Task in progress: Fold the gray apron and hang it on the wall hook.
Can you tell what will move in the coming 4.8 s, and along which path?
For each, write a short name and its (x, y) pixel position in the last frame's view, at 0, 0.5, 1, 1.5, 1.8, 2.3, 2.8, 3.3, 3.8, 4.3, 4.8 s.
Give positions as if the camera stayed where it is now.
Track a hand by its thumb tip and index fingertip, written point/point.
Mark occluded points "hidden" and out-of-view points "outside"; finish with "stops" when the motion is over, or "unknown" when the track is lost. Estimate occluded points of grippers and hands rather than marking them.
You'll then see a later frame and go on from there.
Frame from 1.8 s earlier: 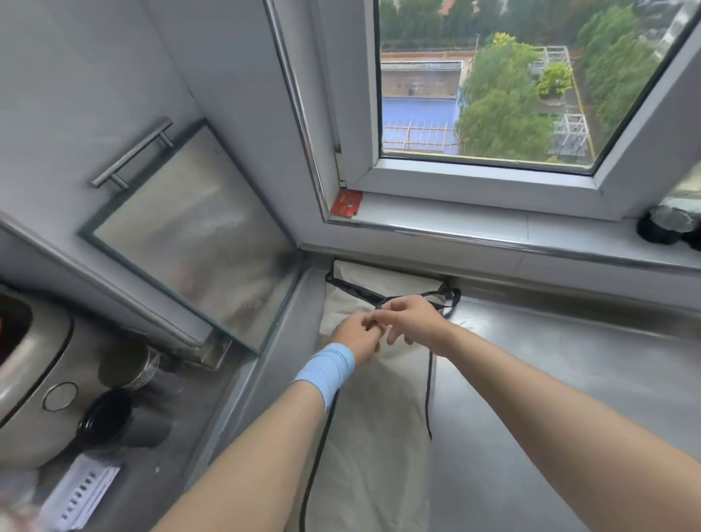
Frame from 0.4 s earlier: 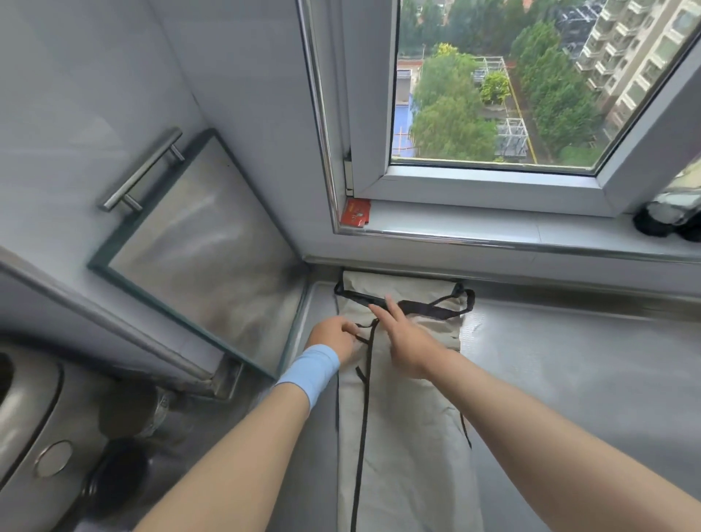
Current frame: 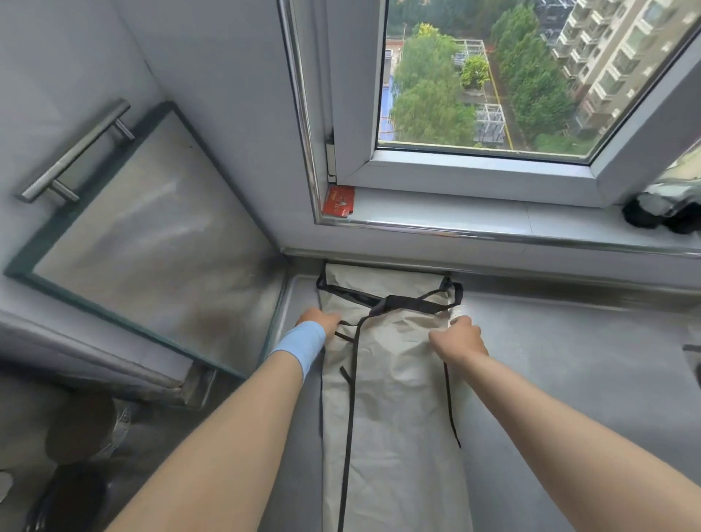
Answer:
gray apron with black straps: (394, 400) (386, 401) (384, 415) (384, 415) (384, 415) (388, 412) (397, 474) (385, 439) (382, 446) (377, 430) (372, 405)
left hand: (339, 316)/(324, 323) (313, 309)/(317, 293) (375, 438)/(374, 360) (390, 510)/(370, 441) outside/(387, 486) outside outside (360, 504)/(376, 457) (343, 368)/(359, 367) (337, 342)/(347, 335) (316, 276)/(323, 276)
right hand: (440, 338)/(454, 327) (410, 318)/(435, 286) (401, 397)/(406, 358) (412, 476)/(406, 425) (443, 509)/(426, 468) outside outside (433, 452)/(412, 425) (417, 356)/(400, 351) (383, 348)/(384, 339) (383, 307)/(386, 304)

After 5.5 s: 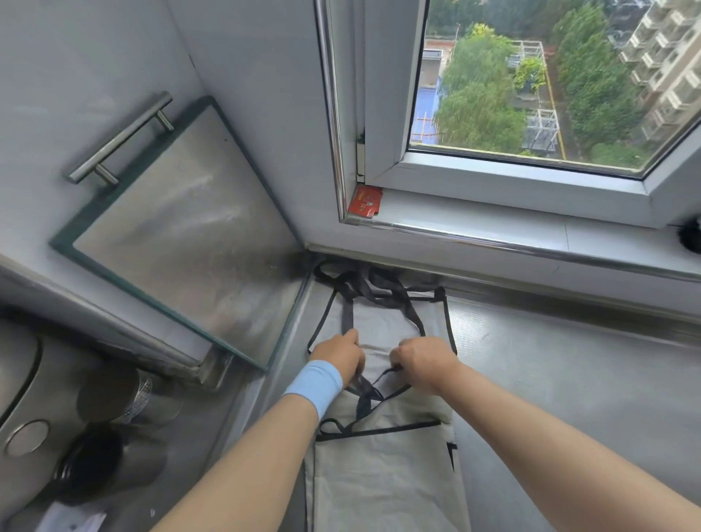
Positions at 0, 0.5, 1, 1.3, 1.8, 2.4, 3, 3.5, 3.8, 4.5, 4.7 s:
gray apron with black straps: (386, 411) (379, 397) (380, 398) (387, 420) (392, 440) (400, 423) (400, 411) (397, 407) (403, 399) (411, 427) (412, 434)
left hand: (350, 367)/(359, 365) (343, 294)/(348, 276) (336, 324)/(338, 332) (340, 363)/(336, 366) (340, 350)/(336, 353) (347, 342)/(344, 332) (364, 284)/(394, 306) (326, 297)/(325, 306) (352, 294)/(363, 282) (402, 371)/(414, 363) (424, 370)/(434, 367)
right hand: (402, 363)/(394, 361) (403, 310)/(397, 310) (393, 360)/(384, 331) (405, 388)/(396, 362) (357, 367)/(377, 371) (394, 341)/(379, 316) (381, 312)/(366, 296) (468, 302)/(460, 285) (476, 303)/(468, 313) (481, 376)/(477, 364) (482, 408)/(477, 413)

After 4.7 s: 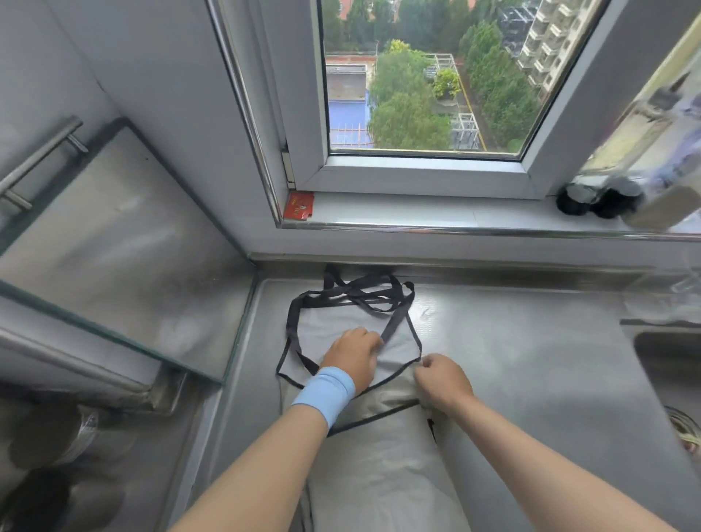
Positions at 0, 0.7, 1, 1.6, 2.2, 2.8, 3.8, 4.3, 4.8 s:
gray apron with black straps: (370, 411) (370, 399) (362, 409) (355, 415) (355, 415) (362, 442) (353, 375) (345, 372) (345, 372)
left hand: (370, 348)/(379, 345) (373, 313)/(381, 310) (352, 364)/(362, 364) (335, 490)/(352, 452) outside outside (301, 350)/(294, 327) (344, 376)/(334, 342) (350, 474)/(333, 403)
right hand: (424, 372)/(422, 377) (407, 358)/(409, 355) (394, 404)/(386, 389) (396, 524)/(374, 470) outside/(374, 500) (411, 526)/(415, 511) (359, 330)/(367, 318) (355, 387)/(353, 357) (367, 413)/(365, 381)

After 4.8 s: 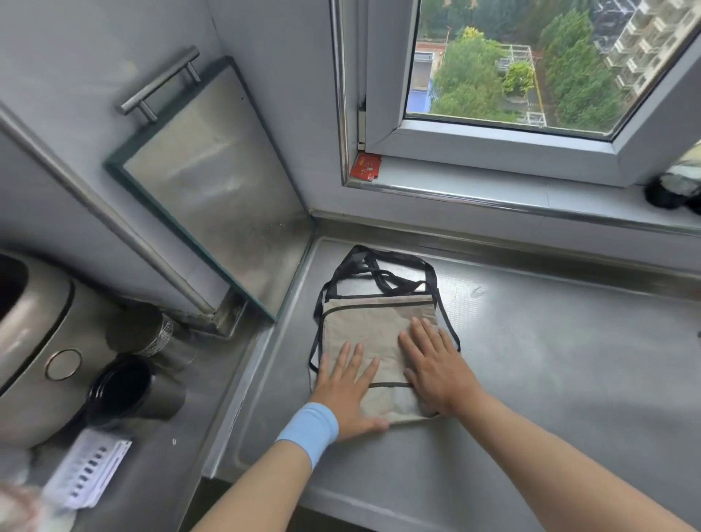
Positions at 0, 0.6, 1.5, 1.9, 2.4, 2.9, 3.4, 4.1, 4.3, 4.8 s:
gray apron with black straps: (382, 342) (381, 347) (381, 337) (381, 342) (381, 342) (384, 341) (380, 335) (377, 335) (378, 334) (380, 322)
left hand: (385, 421)/(376, 355) (344, 400)/(336, 396) (396, 363)/(392, 342) (390, 364)/(384, 345) (342, 355)/(339, 324) (367, 393)/(352, 368) (334, 347)/(328, 339) (360, 377)/(362, 345) (364, 374)/(362, 344) (349, 325)/(344, 316)
right hand: (407, 371)/(408, 343) (419, 381)/(428, 382) (407, 326)/(415, 322) (397, 347)/(390, 322) (402, 348)/(397, 320) (403, 376)/(414, 369) (408, 332)/(412, 335) (400, 335)/(398, 304) (397, 353)/(404, 342) (407, 318)/(404, 317)

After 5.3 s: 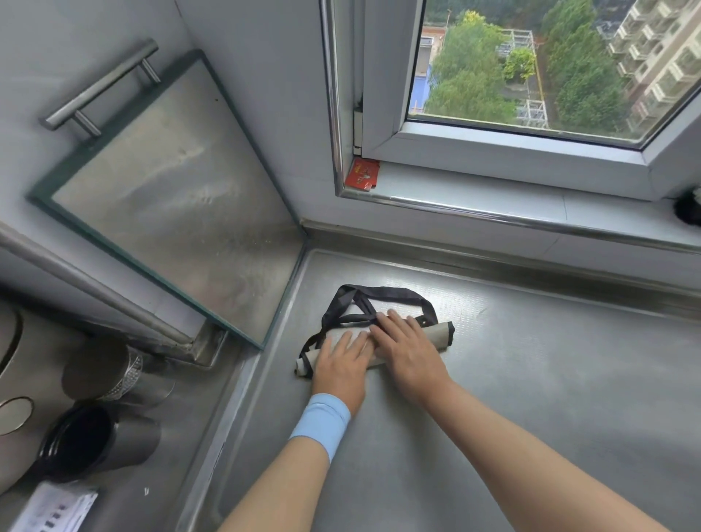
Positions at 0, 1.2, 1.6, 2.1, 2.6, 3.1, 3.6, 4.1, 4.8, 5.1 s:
gray apron with black straps: (375, 338) (383, 347) (340, 331) (341, 374) (347, 324) (346, 264) (239, 190) (232, 220) (242, 217) (310, 268)
left hand: (360, 378)/(369, 357) (340, 352)/(350, 347) (349, 381)/(354, 343) (355, 450)/(361, 369) (399, 401)/(397, 306) (384, 302)/(373, 262) (253, 182)/(273, 186) (258, 238)/(236, 214) (259, 205)/(247, 201) (302, 252)/(305, 260)
right hand: (384, 348)/(378, 333) (400, 344)/(389, 333) (396, 316)/(350, 263) (385, 303)/(346, 271) (360, 288)/(329, 296) (308, 199)/(313, 198) (337, 224)/(337, 256) (372, 159)/(392, 208) (411, 187)/(416, 201) (286, 181)/(279, 218)

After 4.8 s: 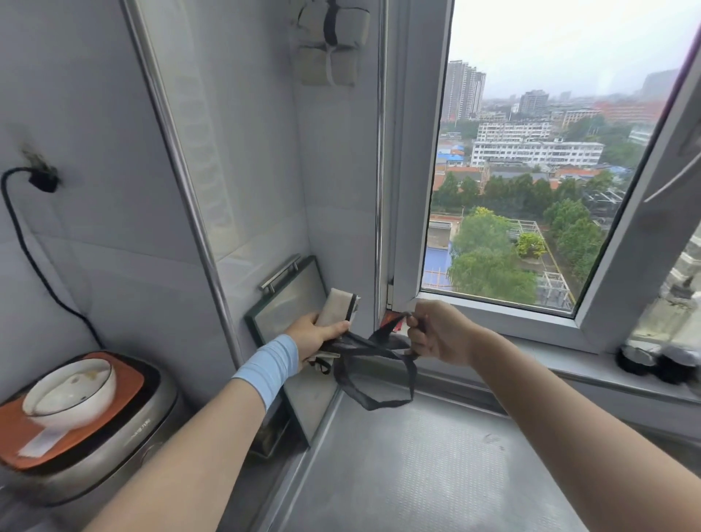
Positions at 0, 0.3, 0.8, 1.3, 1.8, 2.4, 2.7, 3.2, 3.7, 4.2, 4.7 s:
gray apron with black straps: (342, 329) (370, 352) (383, 349) (389, 351) (397, 420) (404, 403) (388, 391) (399, 443) (395, 443) (381, 432) (371, 417)
left hand: (353, 323)/(340, 324) (366, 346)/(368, 349) (366, 343)/(372, 324) (375, 346)/(368, 288) (386, 420)/(388, 388) (396, 417)/(406, 371) (388, 413)/(382, 364) (388, 455)/(407, 417) (388, 450)/(396, 417) (370, 435)/(378, 408) (364, 432)/(368, 400)
right hand: (413, 321)/(414, 325) (368, 314)/(364, 326) (380, 309)/(368, 308) (378, 317)/(369, 305) (393, 392)/(379, 370) (412, 352)/(405, 365) (409, 431)/(401, 422) (419, 416)/(401, 417) (395, 402)/(387, 400) (381, 399)/(379, 405) (368, 341)/(373, 359)

